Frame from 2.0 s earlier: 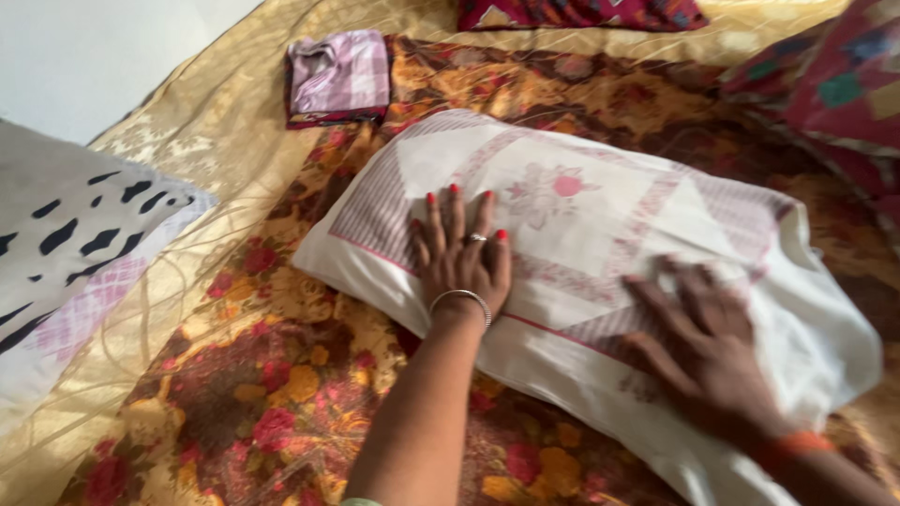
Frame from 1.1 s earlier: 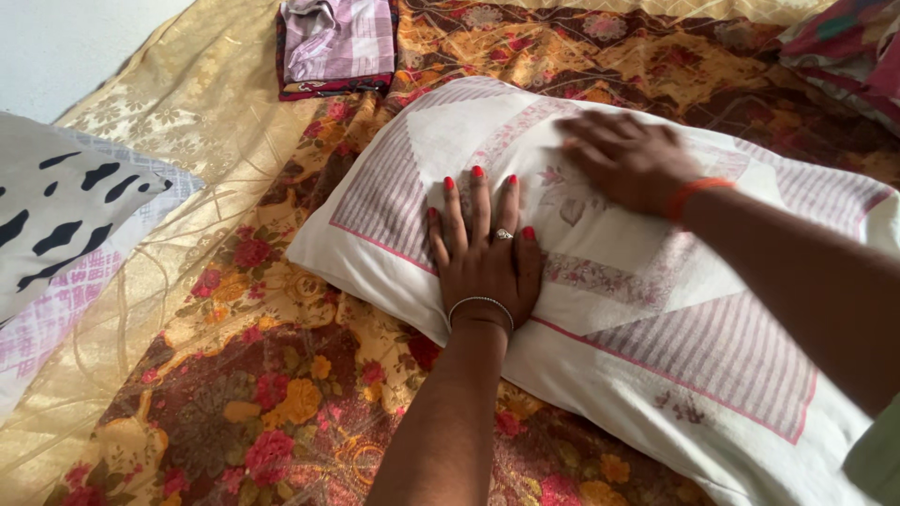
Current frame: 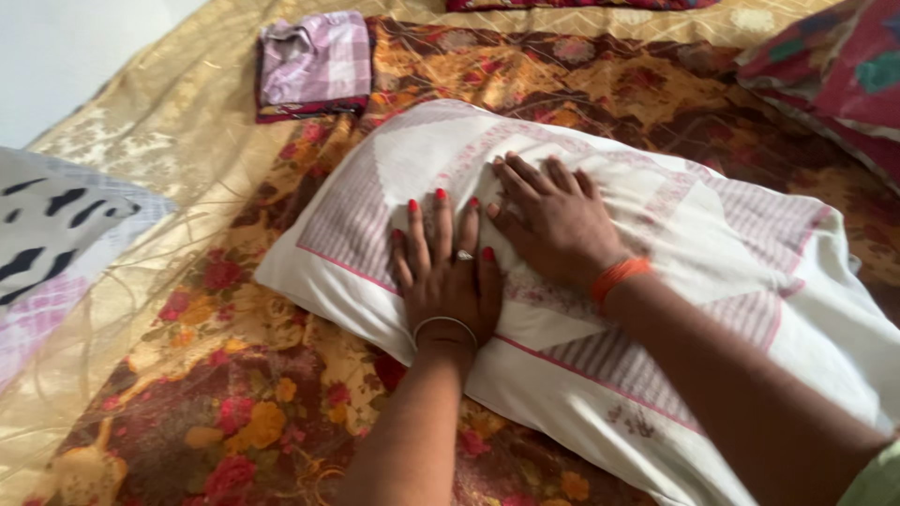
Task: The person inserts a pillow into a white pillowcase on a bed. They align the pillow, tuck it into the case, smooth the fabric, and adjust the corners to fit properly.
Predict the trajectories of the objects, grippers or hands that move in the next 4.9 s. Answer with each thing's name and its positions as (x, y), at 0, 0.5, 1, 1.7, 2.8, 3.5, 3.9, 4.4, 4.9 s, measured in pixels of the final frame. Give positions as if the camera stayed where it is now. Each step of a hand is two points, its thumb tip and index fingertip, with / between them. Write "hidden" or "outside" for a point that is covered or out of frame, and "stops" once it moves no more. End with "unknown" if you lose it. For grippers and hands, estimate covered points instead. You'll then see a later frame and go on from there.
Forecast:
pillow in white pillowcase with pink print: (577, 278) (577, 278) (577, 278) (577, 278) (584, 241) (478, 216) (449, 245) (466, 238) (481, 244)
left hand: (487, 254)/(469, 201) (485, 253)/(468, 196) (486, 255)/(467, 197) (499, 263)/(476, 203) (374, 232)/(388, 185) (40, 8)/outside (102, 61)/(99, 56) (450, 242)/(389, 141) (438, 326)/(406, 241)
right hand: (487, 214)/(499, 159) (736, 215)/(729, 183) (482, 294)/(510, 208) (642, 352)/(660, 279) (757, 318)/(726, 259) outside (725, 30)/outside (700, 58)/(661, 24) (649, 281)/(599, 232)

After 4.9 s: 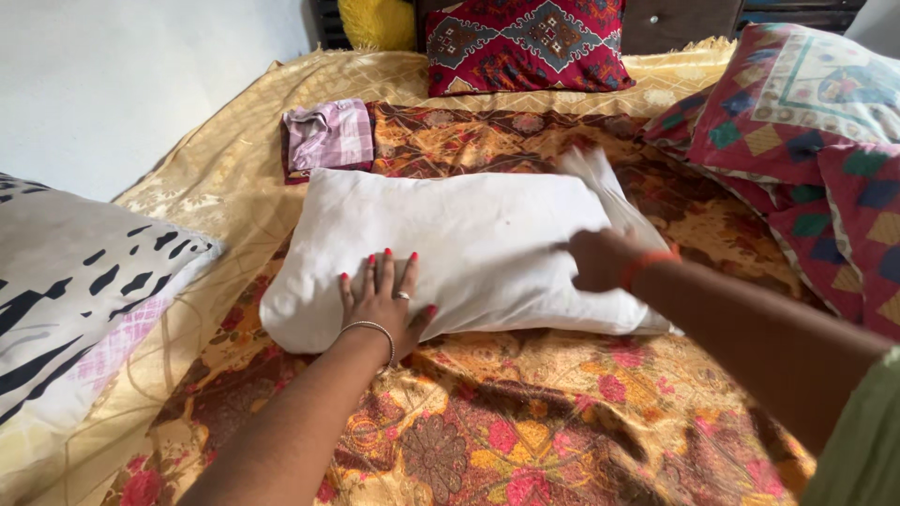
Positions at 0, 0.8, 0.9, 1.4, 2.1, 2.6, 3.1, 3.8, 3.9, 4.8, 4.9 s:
pillow in white pillowcase with pink print: (464, 253) (474, 249) (476, 247) (467, 247) (439, 304) (432, 295) (440, 300) (444, 297) (446, 298) (459, 297) (458, 298)
left hand: (434, 308)/(411, 250) (376, 287)/(379, 271) (377, 276)/(379, 270) (333, 255)/(334, 256) (409, 284)/(417, 281) (527, 317)/(546, 283) (528, 357)/(564, 314) (550, 364)/(564, 315) (571, 372)/(577, 329) (626, 443)/(618, 420) (628, 440)/(620, 426)
right hand: (584, 278)/(549, 246) (560, 322)/(556, 256) (565, 312)/(563, 259) (564, 294)/(556, 300) (512, 370)/(508, 351) (582, 352)/(605, 322) (600, 370)/(652, 337) (674, 360)/(675, 367) (667, 363)/(675, 372) (661, 422)/(689, 371) (663, 417)/(696, 367)

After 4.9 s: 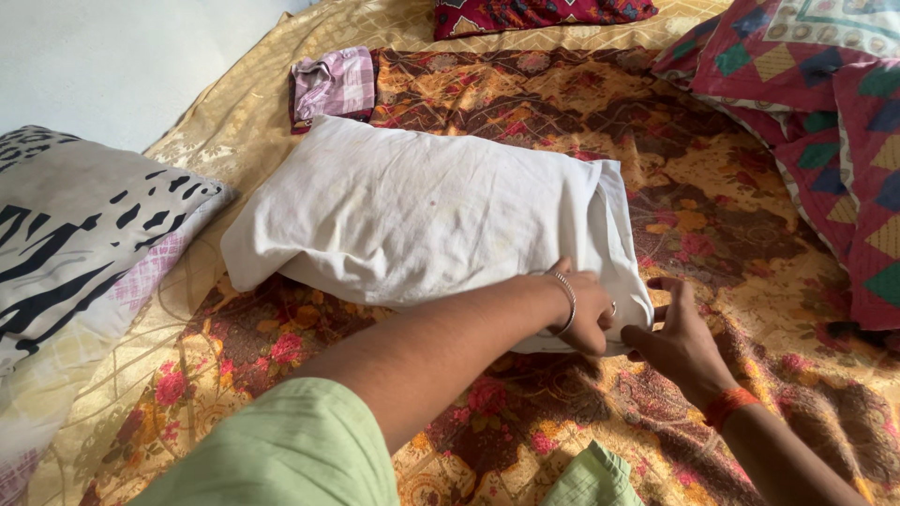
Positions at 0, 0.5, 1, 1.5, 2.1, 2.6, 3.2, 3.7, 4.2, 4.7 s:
pillow in white pillowcase with pink print: (436, 229) (434, 228) (425, 232) (419, 233) stops
left hand: (583, 351)/(583, 343) (559, 302)/(587, 305) (553, 307)/(594, 273) (562, 261)/(570, 216) (548, 243)/(549, 225) (573, 184)/(563, 178) (595, 174)/(579, 196) (566, 240)/(566, 205) (561, 247)/(556, 221) (561, 248)/(565, 211)
right hand: (622, 332)/(662, 288) (609, 271)/(598, 250) (600, 249)/(546, 289) (585, 246)/(532, 289) (562, 239)/(565, 263) (634, 251)/(628, 248) (572, 200)/(561, 210) (610, 185)/(565, 200) (608, 170)/(603, 168) (596, 209)/(595, 200)

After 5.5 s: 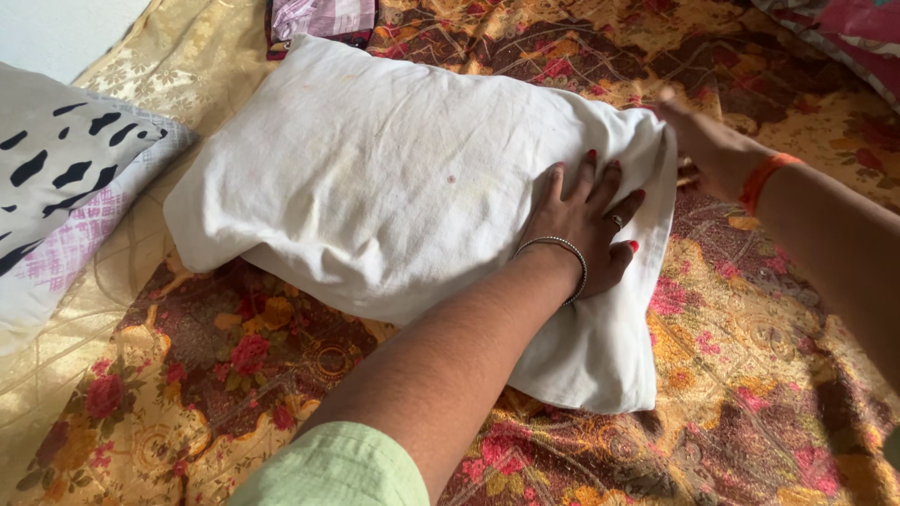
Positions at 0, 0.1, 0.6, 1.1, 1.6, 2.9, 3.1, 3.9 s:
left hand: (629, 248)/(638, 187) (630, 247)/(639, 186) (631, 245)/(649, 182) (634, 251)/(646, 189) (631, 252)/(635, 202) (639, 250)/(655, 196) stops
right hand: (663, 99)/(642, 139) (639, 140)/(647, 152) (691, 98)/(699, 100) (648, 169)/(681, 164) (632, 186)/(668, 184) (720, 140)/(712, 126) (696, 132)/(679, 136) (697, 126)/(694, 126)

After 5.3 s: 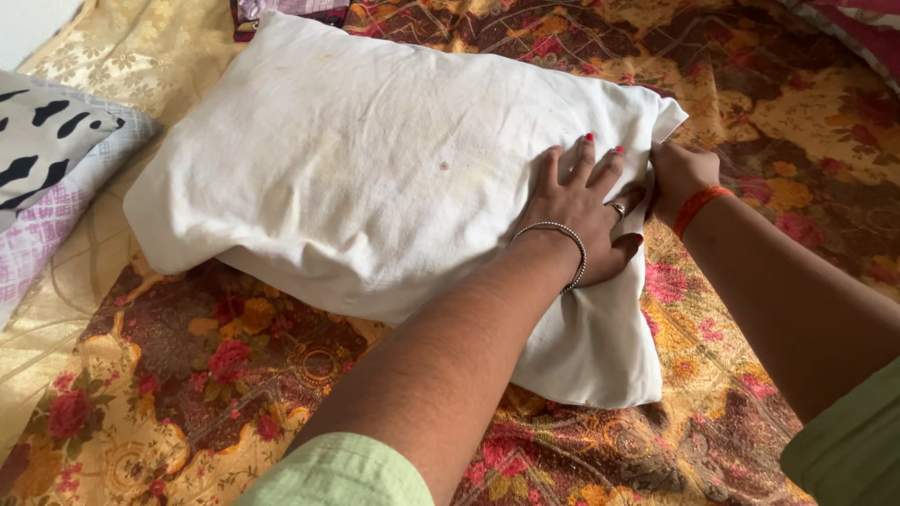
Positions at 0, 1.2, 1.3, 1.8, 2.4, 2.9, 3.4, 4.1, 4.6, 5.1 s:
pillow in white pillowcase with pink print: (415, 190) (410, 197) (413, 201) (367, 205) stops
left hand: (636, 235)/(627, 192) (634, 239)/(622, 207) (624, 226)/(604, 210) (404, 153)/(397, 104) (263, 167)/(245, 121) (260, 128)/(189, 124) (523, 140)/(522, 98) (296, 115)/(281, 77) (248, 165)/(213, 125) (348, 146)/(287, 119)
right hand: (649, 142)/(651, 151) (684, 119)/(683, 148) (691, 115)/(697, 117) (483, 197)/(494, 134) (476, 202)/(491, 137) (482, 200)/(491, 137) (485, 202)/(502, 150) (480, 201)/(490, 139) stops

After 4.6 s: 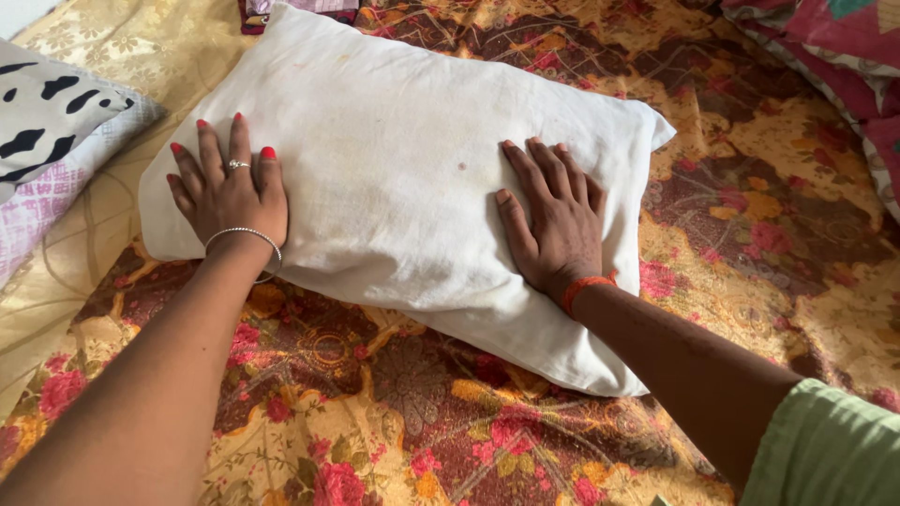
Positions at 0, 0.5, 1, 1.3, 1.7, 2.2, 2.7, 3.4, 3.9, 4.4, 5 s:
left hand: (270, 156)/(237, 115) (373, 144)/(313, 115) (471, 168)/(455, 110) (453, 158)/(451, 108) (444, 164)/(439, 115) (446, 162)/(444, 112) (446, 156)/(440, 104) (363, 133)/(356, 86) (365, 136)/(354, 88) (399, 136)/(359, 89) (524, 159)/(508, 108)
right hand: (503, 195)/(511, 143) (506, 194)/(513, 142) (507, 200)/(516, 150) (509, 200)/(516, 149) (509, 199)/(517, 147) (508, 200)/(517, 148) (509, 204)/(516, 151) (511, 199)/(520, 147) (509, 201)/(518, 149) (510, 201)/(519, 150) (504, 207)/(532, 154)

